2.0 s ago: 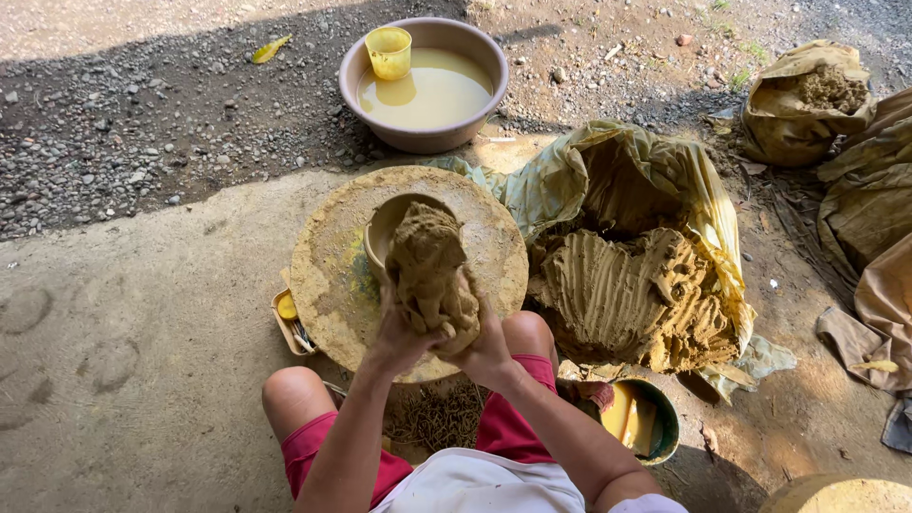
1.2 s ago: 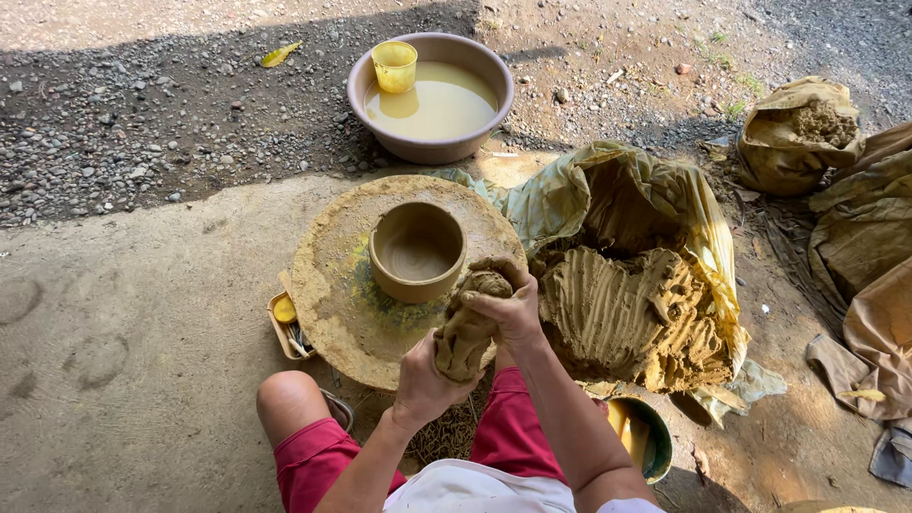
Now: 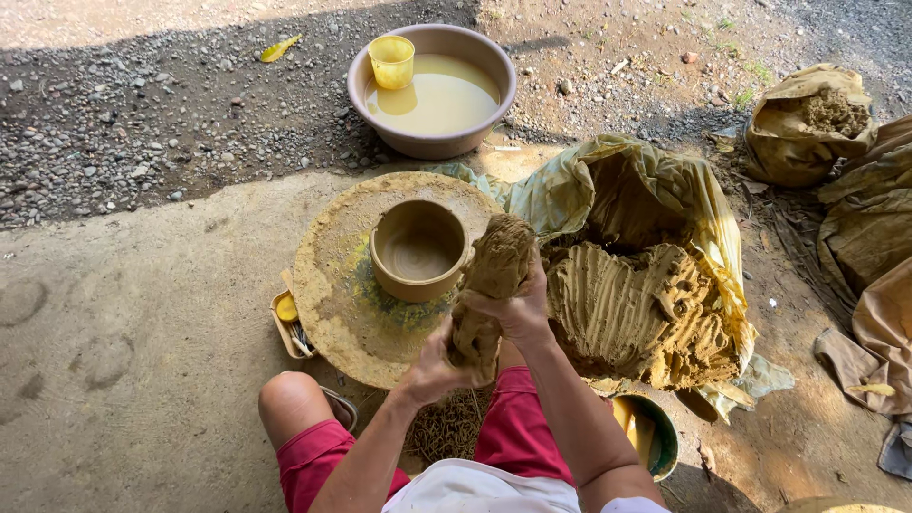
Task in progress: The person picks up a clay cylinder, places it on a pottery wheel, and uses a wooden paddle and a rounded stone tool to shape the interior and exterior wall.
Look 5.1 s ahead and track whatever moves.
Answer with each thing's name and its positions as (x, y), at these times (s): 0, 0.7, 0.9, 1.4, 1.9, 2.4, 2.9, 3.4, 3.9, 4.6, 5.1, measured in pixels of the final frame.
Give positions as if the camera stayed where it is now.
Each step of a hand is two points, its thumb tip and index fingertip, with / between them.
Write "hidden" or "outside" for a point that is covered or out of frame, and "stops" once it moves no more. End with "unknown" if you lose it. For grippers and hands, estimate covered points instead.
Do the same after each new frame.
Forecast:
thick clay coil: (489, 292) (496, 276) (488, 276) (466, 276) (486, 263) (479, 257) (464, 282) (492, 263) (502, 243) (496, 266) (477, 248)
left hand: (486, 372)/(469, 301) (490, 355)/(453, 286) (483, 352)/(432, 281) (485, 343)/(470, 271) (477, 378)/(478, 300) (472, 332)/(430, 286) (494, 366)/(483, 298) (487, 364)/(472, 283) (436, 310)/(428, 243) (415, 280)/(410, 272) (438, 267)/(413, 223)
right hand: (463, 298)/(493, 233) (484, 296)/(510, 233) (500, 261)/(525, 189) (461, 258)/(462, 196) (491, 231)/(492, 177) (479, 241)/(506, 154) (461, 287)/(447, 227) (499, 223)/(506, 174) (555, 195)/(578, 178) (547, 226)/(561, 212) (478, 211)/(498, 181)

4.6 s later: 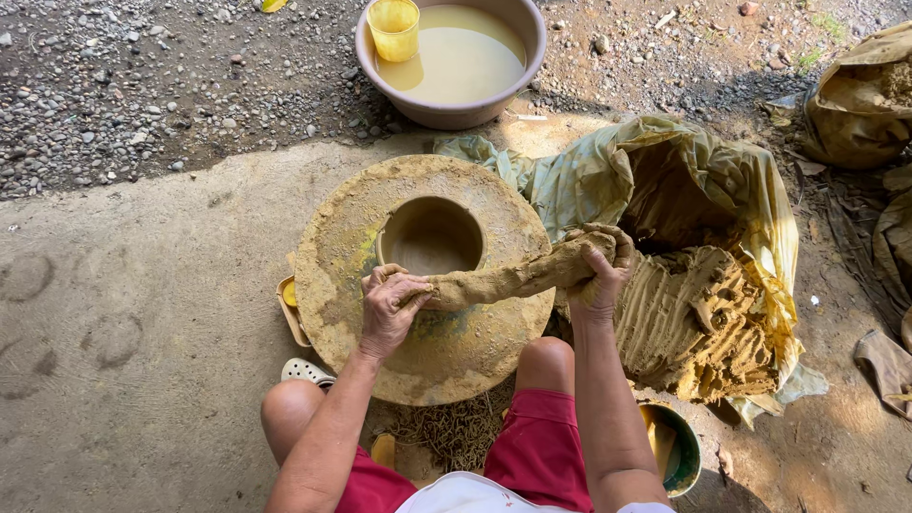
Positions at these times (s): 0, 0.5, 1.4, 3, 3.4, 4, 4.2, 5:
thick clay coil: (522, 276) (503, 269) (678, 268) (656, 299) stops
wooden paddle: hidden hidden outside outside (651, 474) (660, 489) (650, 491) (821, 430)
left hand: (431, 296)/(426, 286) (458, 288)/(432, 242) (426, 285)/(422, 282) unknown
right hand: (588, 247)/(606, 231) (516, 262)/(545, 230) (753, 258)/(769, 268) outside (684, 508)/(666, 475) (646, 442)/(651, 419) (658, 441)/(665, 416) (828, 450)/(843, 418)

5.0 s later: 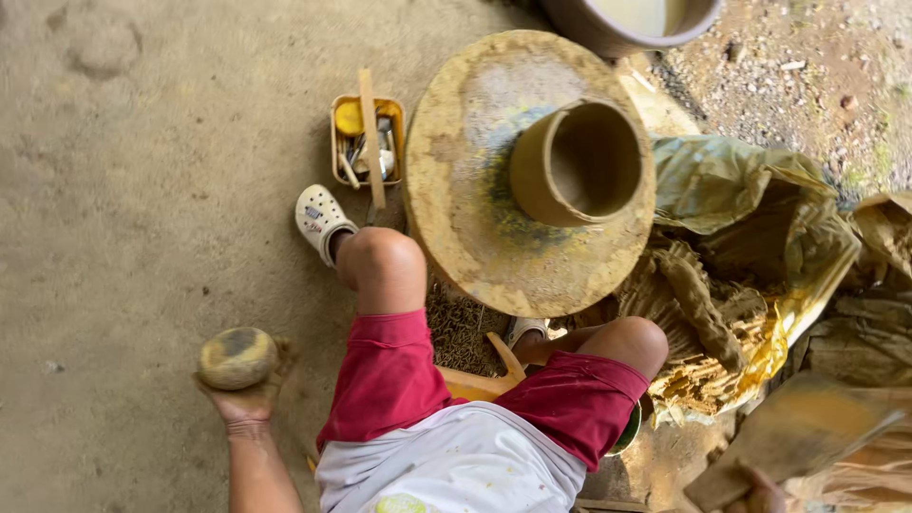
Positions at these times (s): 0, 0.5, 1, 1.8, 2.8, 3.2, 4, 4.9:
wooden paddle: (791, 439) (775, 331) (639, 369) (647, 262) (641, 222) (634, 224) (615, 210) (619, 216)
rounded stone: (238, 358) (439, 304) (486, 326) (544, 208) (573, 151) (569, 154) (575, 157) (581, 158)
cylindrical clay pot: (577, 164) (577, 164) (577, 164) (577, 164) (540, 142) stops
left hand: (184, 382)/(241, 339) (365, 268)/(455, 265) (461, 283)/(503, 291) (511, 160)/(516, 154) (597, 139)/(573, 120) (590, 144)/(567, 116) (594, 151)/(572, 120) (599, 152)/(579, 131)
right hand: (763, 452)/(781, 435) (766, 419)/(758, 357) (675, 424)/(648, 356) (531, 282)/(581, 283) (532, 270)/(565, 252) (526, 270)/(545, 255) (515, 280)/(548, 251) (509, 275)/(530, 255)

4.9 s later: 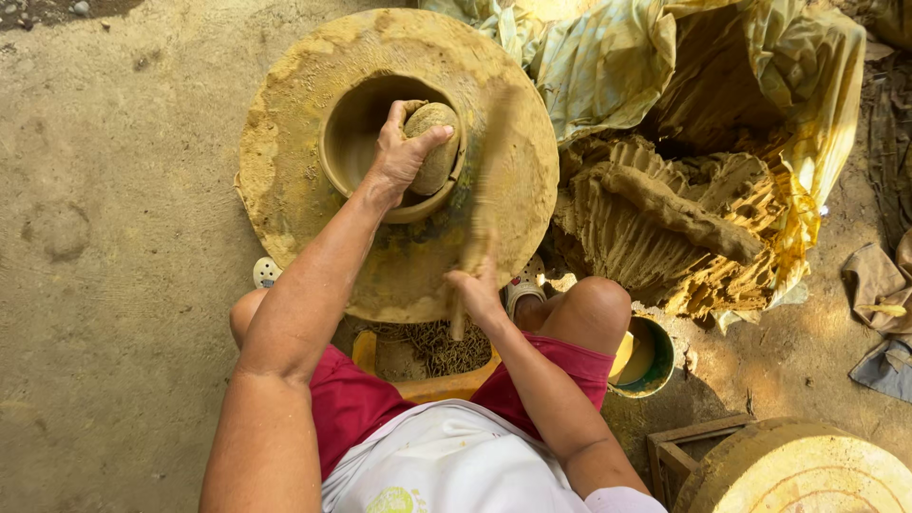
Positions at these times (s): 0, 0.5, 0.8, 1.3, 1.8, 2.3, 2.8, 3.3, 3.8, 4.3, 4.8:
wooden paddle: (484, 207) (487, 206) (503, 205) (499, 212) (479, 204) (524, 212) (473, 216) (477, 208) (526, 209) (498, 210) (471, 210)
right hand: (448, 276)/(469, 242) (461, 277)/(504, 232) (462, 273)/(489, 232) (456, 283)/(501, 231) (462, 275)/(500, 225) (466, 280)/(512, 229) (455, 283)/(501, 234) (465, 282)/(488, 240) (469, 273)/(490, 245) (455, 279)/(487, 241) (450, 283)/(491, 226)

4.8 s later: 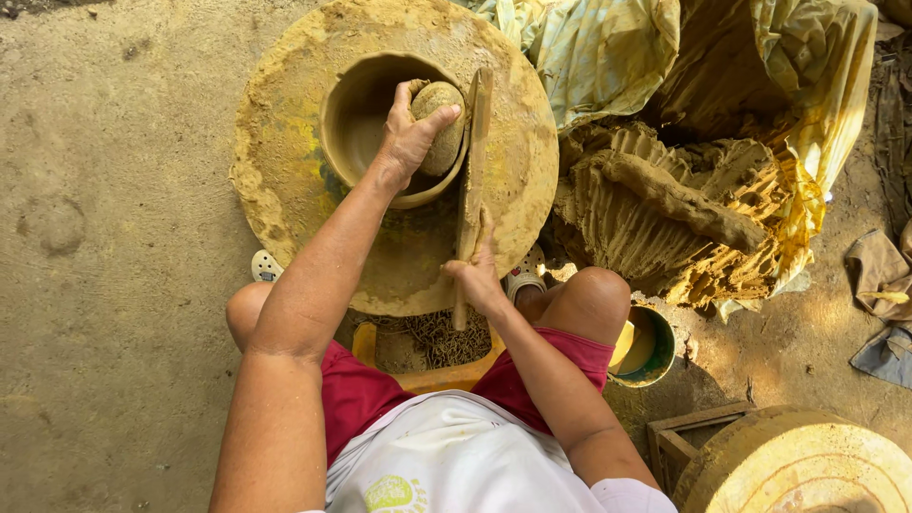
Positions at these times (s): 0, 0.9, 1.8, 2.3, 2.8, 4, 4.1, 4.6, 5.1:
thick clay coil: (681, 201) (681, 201) (681, 201) (681, 201) (681, 201) (713, 134) (731, 125) (564, 255) (571, 195)
wooden paddle: (472, 192) (460, 210) outside (814, 488) (803, 508) hidden hidden hidden hidden
rounded stone: (437, 127) (115, 240) hidden hidden hidden hidden hidden hidden hidden
cylindrical clay pot: (395, 130) (420, 107) (420, 107) (420, 107) (420, 107) (401, 126) (407, 116) (396, 125) (396, 125)
clay-covered pottery wheel: (395, 157) (409, 139) (409, 139) (409, 139) (409, 139) (398, 154) (402, 147) (397, 157) (397, 157)
left hand: (456, 110)/(430, 85) (78, 257)/(21, 190) (328, 382)/(310, 388) (337, 333)/(314, 330) (255, 267)/(210, 239) (320, 229)/(254, 220) (323, 232)/(264, 224) (448, 281)/(379, 163) (502, 262)/(470, 182)
right hand: (452, 268)/(493, 210) (420, 257)/(477, 218) (814, 369)/(905, 381) (741, 466)/outside (749, 401)/(779, 404) (742, 108)/(792, 96) (771, 91)/(828, 71) (645, 153)/(776, 105) (597, 214)/(701, 203)

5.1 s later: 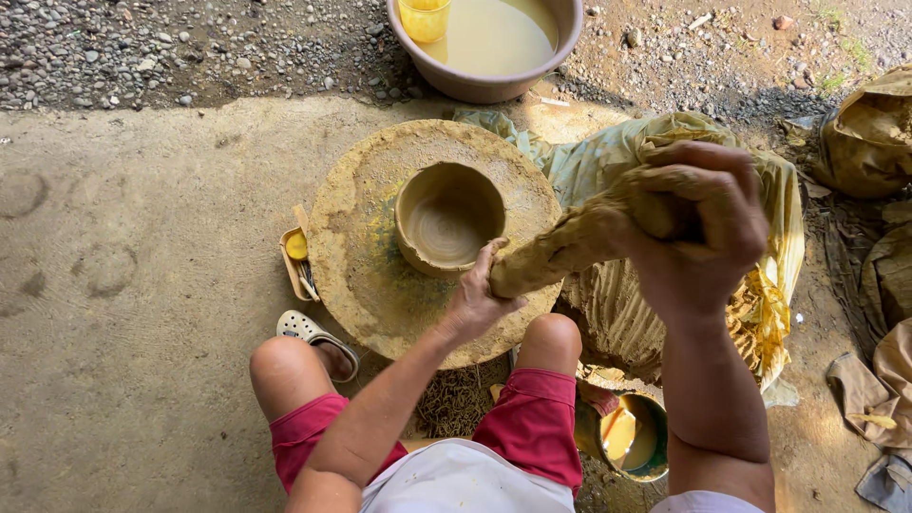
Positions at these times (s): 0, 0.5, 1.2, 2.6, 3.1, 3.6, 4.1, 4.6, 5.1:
thick clay coil: (584, 239) (539, 259) (538, 264) (532, 226) (539, 211) (534, 207) (519, 217) (516, 229) (516, 234)
left hand: (530, 302)/(508, 246) (440, 283)/(461, 236) (436, 276)/(434, 260) (459, 279)/(486, 210) (475, 268)/(497, 204) (488, 258)/(501, 191) (396, 284)/(348, 272) (458, 251)/(424, 192) (457, 265)/(494, 201)
right hand: (608, 206)/(652, 189) (601, 240)/(631, 232) (604, 242)/(631, 232) (570, 178)/(593, 158) (579, 161)/(602, 141) (573, 153)/(596, 134) (571, 146)/(599, 117) (570, 181)/(590, 160) (568, 195)/(586, 179)

